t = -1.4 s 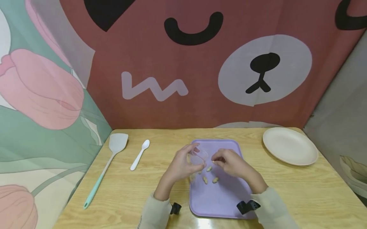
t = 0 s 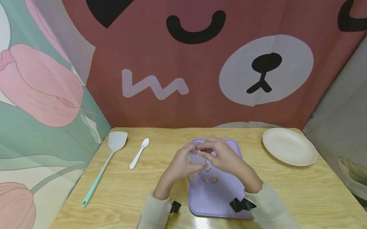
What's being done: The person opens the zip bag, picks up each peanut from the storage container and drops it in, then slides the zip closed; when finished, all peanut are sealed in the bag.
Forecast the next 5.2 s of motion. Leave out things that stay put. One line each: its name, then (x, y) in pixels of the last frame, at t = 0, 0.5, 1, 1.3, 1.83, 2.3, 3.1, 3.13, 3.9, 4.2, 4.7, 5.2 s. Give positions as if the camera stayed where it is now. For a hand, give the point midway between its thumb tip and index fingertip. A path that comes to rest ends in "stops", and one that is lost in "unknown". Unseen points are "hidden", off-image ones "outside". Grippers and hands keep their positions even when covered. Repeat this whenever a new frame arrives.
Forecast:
peanut in shell: (214, 180) (214, 180) (214, 180) (214, 180) (213, 181) (213, 181) (216, 162) (216, 161) (211, 146) (208, 146) hidden hidden
left hand: (208, 156) (202, 154) (201, 154) (200, 152) (199, 151) (200, 151) (204, 152) (204, 152) (206, 154) (208, 154) stops
right hand: (200, 153) (207, 151) (215, 163) (216, 170) (213, 180) (214, 181) (217, 163) (217, 162) (213, 148) (210, 148) (203, 153) (204, 151)

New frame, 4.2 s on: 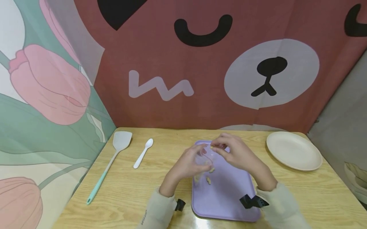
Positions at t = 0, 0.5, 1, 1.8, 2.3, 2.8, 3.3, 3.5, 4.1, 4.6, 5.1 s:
peanut in shell: (212, 170) (212, 170) (212, 170) (212, 170) (212, 170) (212, 170) (211, 170) (210, 170) (213, 166) (217, 156) (215, 152)
left hand: (212, 156) (216, 158) (214, 157) (207, 154) stops
right hand: (214, 149) (207, 154) (209, 152) (218, 154) (216, 160) (213, 169) (213, 171) (212, 172) (214, 168) (218, 158) (216, 153)

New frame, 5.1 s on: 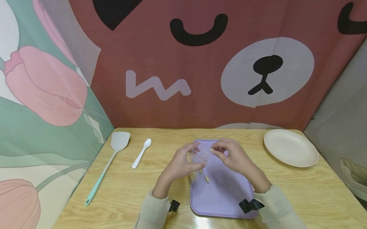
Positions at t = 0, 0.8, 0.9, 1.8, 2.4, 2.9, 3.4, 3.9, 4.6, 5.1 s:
peanut in shell: (213, 150) (202, 150) (200, 150) hidden hidden hidden hidden hidden hidden hidden
right hand: (213, 152) (204, 152) (202, 152) (206, 151) (211, 159) (207, 169) (206, 175) (206, 178) (209, 180) (208, 180)

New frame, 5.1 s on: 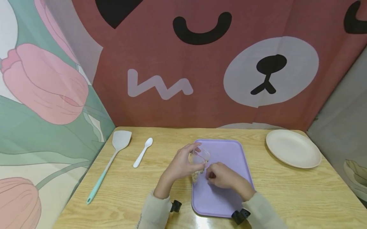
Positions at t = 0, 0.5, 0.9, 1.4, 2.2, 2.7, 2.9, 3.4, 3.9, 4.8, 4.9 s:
peanut in shell: (209, 181) (213, 164) (219, 143) (209, 147) hidden hidden hidden hidden hidden hidden hidden
left hand: (205, 154) (207, 154) (210, 155) (215, 155) (214, 155) (203, 152) stops
right hand: (210, 180) (214, 165) (218, 145) (209, 148) (203, 152) (209, 143) (209, 147) (211, 155) (207, 162) stops

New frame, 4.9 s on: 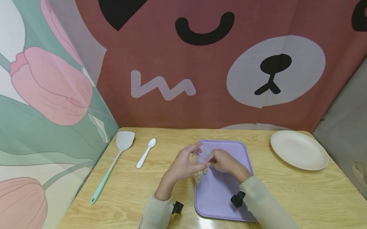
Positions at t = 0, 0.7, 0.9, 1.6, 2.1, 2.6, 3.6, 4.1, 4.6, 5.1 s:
peanut in shell: (209, 163) (217, 150) (217, 145) (212, 146) (204, 152) hidden hidden hidden hidden hidden
left hand: (207, 154) (208, 153) (209, 153) (213, 154) (216, 156) (209, 154) (206, 152) stops
right hand: (211, 164) (217, 152) (218, 146) (212, 146) (204, 153) (206, 150) (215, 156) (213, 164) (209, 172) (205, 174)

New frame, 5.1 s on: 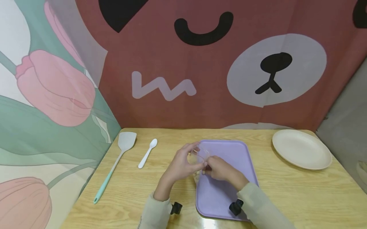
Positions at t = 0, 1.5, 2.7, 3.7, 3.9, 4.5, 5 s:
clear zip bag: (200, 164) (201, 162) (201, 163) (206, 153) stops
peanut in shell: (204, 172) (212, 150) (201, 149) hidden hidden hidden hidden
left hand: (205, 153) (207, 151) (210, 152) (199, 141) (198, 141) (196, 139) (199, 140)
right hand: (206, 173) (215, 151) (202, 148) (216, 144) (220, 143) (219, 143) (217, 145)

